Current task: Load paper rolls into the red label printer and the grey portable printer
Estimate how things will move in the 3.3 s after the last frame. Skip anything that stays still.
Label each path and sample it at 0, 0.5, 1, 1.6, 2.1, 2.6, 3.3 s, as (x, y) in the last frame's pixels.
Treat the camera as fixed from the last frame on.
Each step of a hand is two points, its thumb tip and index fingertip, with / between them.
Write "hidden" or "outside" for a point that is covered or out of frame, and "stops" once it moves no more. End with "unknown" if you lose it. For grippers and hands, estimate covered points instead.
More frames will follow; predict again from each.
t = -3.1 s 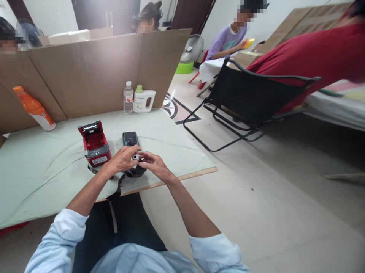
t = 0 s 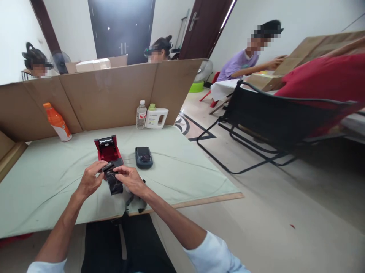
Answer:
black roll with loose trailing sheet: (108, 169) (109, 160) (108, 162) (109, 164) (110, 165) (106, 167) (107, 169)
red label printer: (109, 154) (109, 154) (109, 154) (109, 154) (109, 161) (105, 164) (106, 166)
left hand: (103, 172)/(109, 165) (102, 158)/(109, 153) (100, 159)/(108, 155) (100, 158)/(105, 159) (104, 164)/(99, 141) (99, 158)/(92, 141) (101, 173)/(100, 154)
right hand: (114, 176)/(112, 171) (113, 166)/(110, 163) (115, 168)/(110, 166) (117, 169)/(112, 169) (115, 167)/(112, 157) (112, 174)/(108, 159) (111, 177)/(106, 177)

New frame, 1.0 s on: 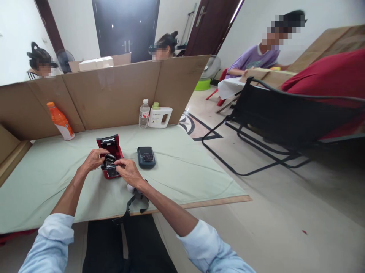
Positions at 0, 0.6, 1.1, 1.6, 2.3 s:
black roll with loose trailing sheet: (110, 161) (111, 163) (112, 164) (108, 166) (109, 168)
red label printer: (111, 159) (111, 159) (111, 161) (107, 163) (108, 166)
left hand: (102, 158)/(110, 154) (103, 157)/(108, 158) (106, 163)/(101, 140) (101, 156)/(95, 140) (103, 172)/(102, 152)
right hand: (117, 167)/(112, 165) (119, 168)/(114, 168) (117, 166)/(115, 156) (114, 173)/(110, 158) (113, 176)/(108, 176)

